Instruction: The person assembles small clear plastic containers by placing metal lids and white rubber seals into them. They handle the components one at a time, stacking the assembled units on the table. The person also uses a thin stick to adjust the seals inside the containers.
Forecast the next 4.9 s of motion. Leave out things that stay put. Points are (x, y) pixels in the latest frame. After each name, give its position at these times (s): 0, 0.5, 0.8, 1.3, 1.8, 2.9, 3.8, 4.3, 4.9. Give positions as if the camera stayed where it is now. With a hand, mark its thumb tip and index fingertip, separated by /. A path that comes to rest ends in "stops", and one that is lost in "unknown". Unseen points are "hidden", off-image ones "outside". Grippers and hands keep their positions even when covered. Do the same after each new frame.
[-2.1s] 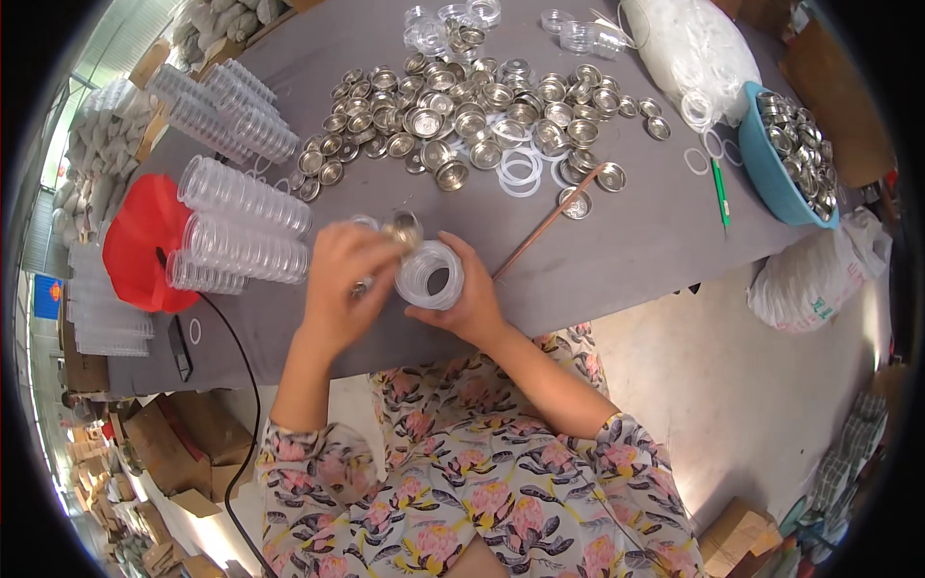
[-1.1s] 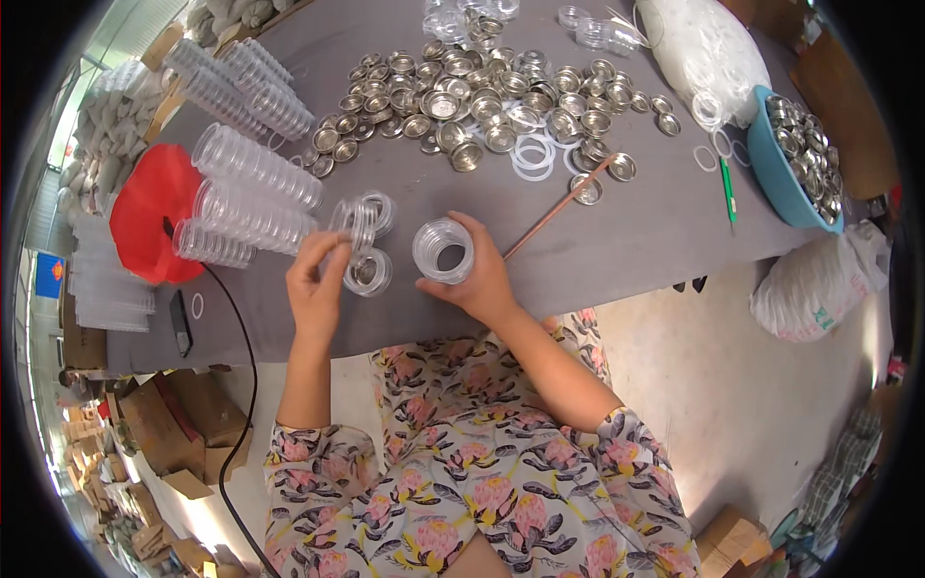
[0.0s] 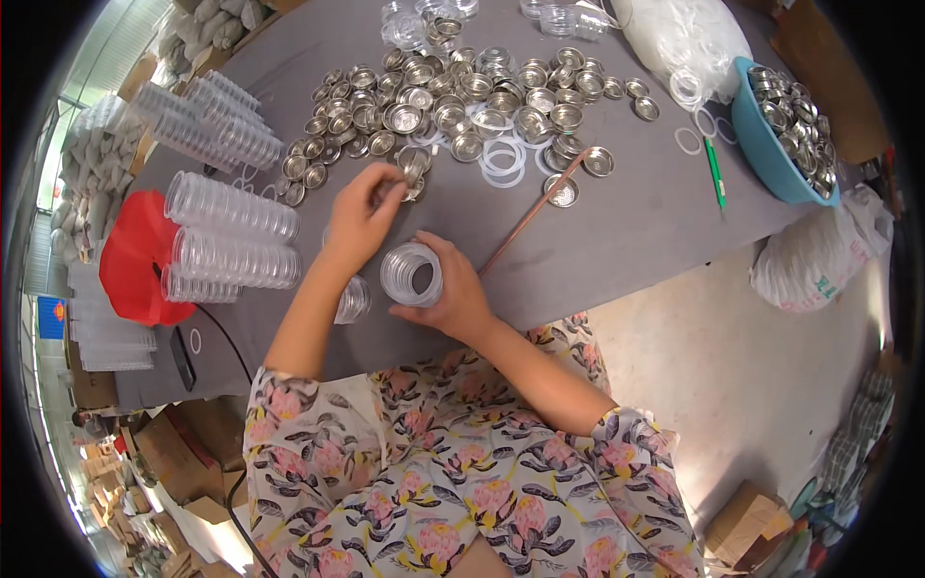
round metal strainer insert: (413, 166) (413, 270) (418, 269) (327, 293) hidden hidden hidden hidden hidden
clear plastic lid: hidden (417, 271) (418, 271) (329, 294) hidden hidden hidden hidden hidden
round metal strainer insert: (412, 186) (407, 198) (407, 198) (407, 198) (410, 199) (393, 263) hidden hidden hidden
clear plastic lid: hidden hidden hidden hidden (415, 276) (395, 261) (344, 284) (316, 297) (316, 297)
round metal strainer insert: hidden (414, 152) (414, 152) (414, 152) (414, 152) (414, 152) (420, 147) (406, 273) (416, 274)
left hand: (398, 199)/(396, 187) (414, 309)/(425, 279) (417, 307)/(426, 285) (334, 317)/(333, 304) (411, 214)/(415, 195) (378, 278)/(380, 269) (421, 175)/(424, 157) (402, 303)/(405, 289) (417, 307)/(425, 284)
right hand: (394, 309)/(419, 233) (406, 308)/(424, 231) (405, 306)/(430, 225) (403, 303)/(422, 234) (400, 309)/(423, 229) (406, 303)/(427, 222) (403, 307)/(420, 234) (403, 301)/(437, 217) (413, 295)/(432, 218)

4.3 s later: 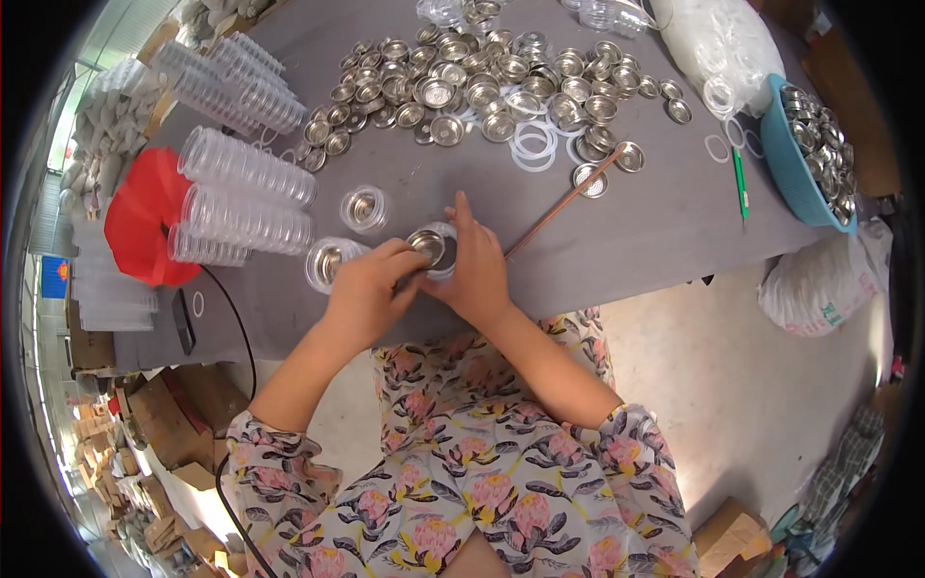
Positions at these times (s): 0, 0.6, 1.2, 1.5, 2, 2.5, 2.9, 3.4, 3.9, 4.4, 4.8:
short stack of clear plastic lids: (434, 251) (434, 249) (434, 245) (442, 254) (439, 251) (431, 255) (433, 256) (445, 251) (439, 260) (313, 254) hidden
round metal strainer insert: (426, 247) (435, 251) (436, 245) (422, 239) (320, 260) (317, 264) (317, 264) (317, 264) (317, 264) hidden hidden
clear plastic lid: (432, 250) (434, 249) (434, 245) (422, 239) (322, 261) (317, 264) (317, 264) (317, 264) (317, 264) hidden hidden
round metal strainer insert: hidden hidden (495, 127) (495, 127) (495, 127) (496, 122) (442, 171) (443, 250) (437, 256) (306, 257) hidden
left hand: (419, 279)/(423, 264) (433, 284)/(444, 262) (435, 285)/(451, 266) (415, 263)/(417, 251) (325, 291)/(324, 266) (503, 154)/(503, 143) (443, 196)/(446, 184) (447, 278)/(450, 256) (442, 290)/(443, 272) (329, 298)/(316, 257) (384, 281)/(311, 250)
right hand: (418, 277)/(463, 194) (429, 272)/(457, 195) (435, 264)/(456, 197) (425, 277)/(460, 197) (429, 278)/(453, 203) (421, 280)/(442, 213) (418, 280)/(453, 205) (515, 281)/(531, 235) (501, 277)/(510, 237) (511, 275)/(518, 236) (513, 275)/(524, 235)

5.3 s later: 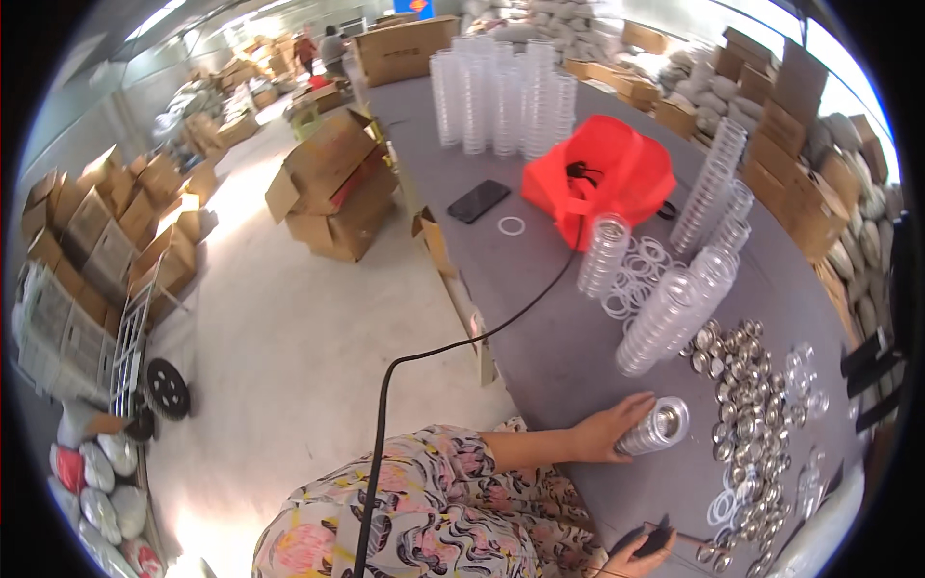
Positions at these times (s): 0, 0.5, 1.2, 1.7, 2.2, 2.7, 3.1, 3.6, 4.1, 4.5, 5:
stack of clear lids with metal inserts: (652, 428) (643, 442) (639, 453) (618, 337) (615, 187) (614, 194) (608, 191) (607, 188) (633, 172) (672, 144) (672, 140)
stack of clear lids with metal inserts: (603, 256) (603, 256) (603, 256) (603, 256) (603, 256) (603, 256) (596, 261) (592, 257) (612, 244) (653, 215) (654, 201)
left hand: (627, 461)/(650, 397) (614, 473)/(646, 405) (610, 479)/(644, 418) (593, 391)/(582, 281) (613, 227)/(585, 140) (613, 233)/(584, 153) (606, 272)/(585, 214) (592, 293)/(579, 244) (610, 283)/(600, 230) (655, 253)/(643, 200) (655, 233)/(643, 190)
right hand: (646, 531)/(673, 529) (653, 493)/(688, 477) (630, 460)/(667, 433) (630, 531)/(664, 516) (606, 534)/(637, 524) (607, 531)/(634, 523) (608, 531)/(634, 524) (607, 532)/(633, 524) (606, 532)/(630, 525) (599, 535)/(629, 523) (591, 542)/(616, 526)

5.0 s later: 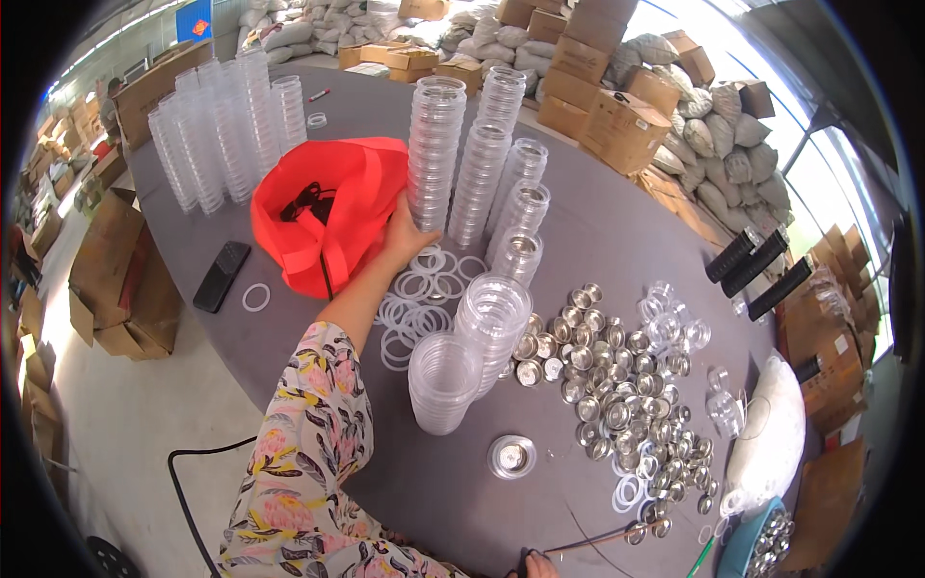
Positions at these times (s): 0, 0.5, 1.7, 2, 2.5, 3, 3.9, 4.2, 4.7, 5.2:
stack of clear lids with metal inserts: (437, 118) (443, 135) (448, 142) stops
stack of clear lids with metal inserts: (428, 198) (435, 201) (447, 217) (447, 217) (447, 217) (447, 217) hidden hidden hidden hidden
tall stack of clear plastic lids: (444, 381) (444, 381) (426, 364) (439, 385) (553, 536) (587, 551) stops
clear lid with metal insert: (512, 457) (512, 457) (512, 457) (512, 457) (512, 457) (516, 454) (553, 505) stops
round metal strainer insert: hidden hidden hidden hidden hidden hidden hidden hidden (608, 440) (612, 563)
left hand: (439, 235)/(412, 188) (444, 237)/(417, 188) (443, 419)/(418, 360) (447, 443)/(429, 392) (509, 547)/(527, 504) (513, 454)/(526, 436) (559, 573)/(594, 551) (545, 479)/(565, 462) (584, 455)/(598, 445) (555, 576)/(590, 570)
right hand: (511, 572)/(526, 553) (516, 574)/(525, 555) (511, 561)/(525, 548) (516, 564)/(542, 550) (508, 546)/(609, 535) (526, 548)/(614, 532) (527, 555)/(592, 530) (529, 543)/(621, 536) (525, 545)/(611, 531) (526, 547)/(610, 529)

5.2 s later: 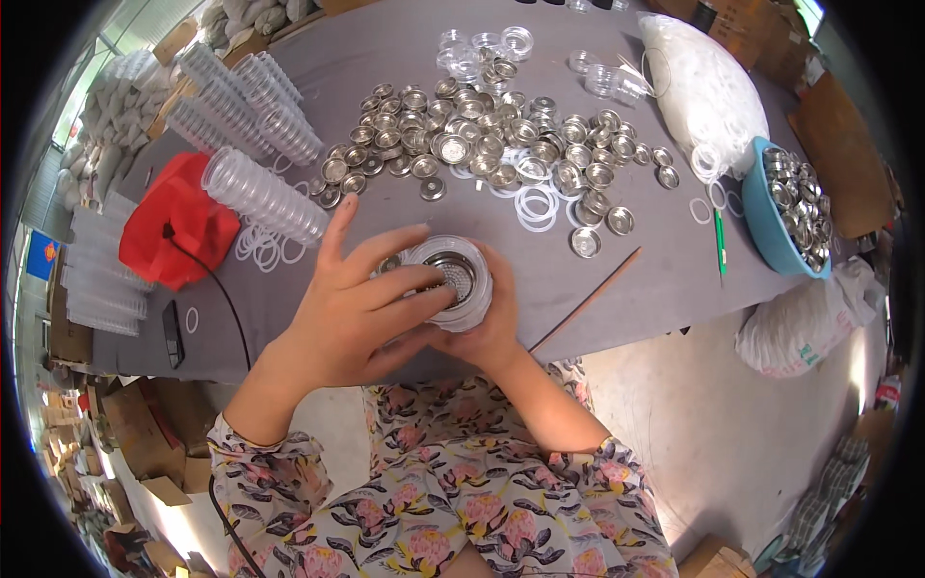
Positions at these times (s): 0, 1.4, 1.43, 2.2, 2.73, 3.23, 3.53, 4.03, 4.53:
round metal strainer insert: (449, 277) (337, 286) stops
clear plastic lid: (449, 282) (342, 286) stops
round metal strainer insert: hidden hidden hidden (441, 273) (455, 278) (436, 258) (363, 256) (326, 277) (334, 279)
clear plastic lid: hidden hidden hidden (454, 289) (453, 280) (438, 261) (363, 257) (326, 279) (334, 279)
left hand: (420, 332)/(443, 302) (427, 240)/(433, 212) (440, 230)/(448, 199) (414, 307)/(425, 282) (433, 320)/(451, 302) (411, 276)/(419, 258) (317, 249)/(349, 229) (295, 275)/(306, 273) (332, 286)/(329, 281)

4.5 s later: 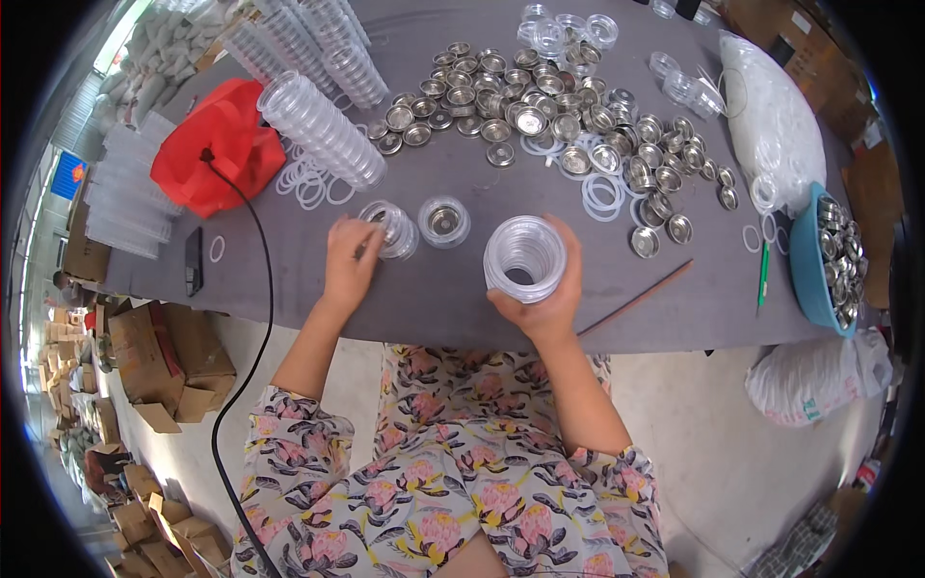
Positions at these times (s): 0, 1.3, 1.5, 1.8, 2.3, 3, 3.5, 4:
tall stack of clear plastic lids: (525, 259) (525, 262) (524, 261) (521, 262) (508, 266) (502, 268) (506, 262) (512, 257)
round metal strainer insert: (383, 227) (400, 182) (400, 182) (399, 179) (507, 183) stops
clear plastic lid: (383, 227) (400, 182) (400, 182) (401, 179) (508, 184) stops
white rubber seal ring: hidden (390, 228) (387, 219) (396, 174) (517, 180) (536, 174) stops
round metal strainer insert: hidden hidden hidden hidden hidden (521, 128) (516, 123) (522, 254)
left hand: (379, 234)/(376, 228) (393, 254)/(387, 244) (395, 235)/(388, 228) (407, 196)/(400, 183) (513, 202)/(513, 177) (517, 143)/(518, 133) (520, 138)/(516, 128) (483, 287)/(512, 263)
right hand: (477, 290)/(544, 219) (476, 295)/(543, 224) (477, 293)/(543, 223) (475, 294)/(540, 222) (467, 298)/(530, 223) (462, 303)/(525, 226) (463, 293)/(530, 219) (467, 288)/(530, 215)

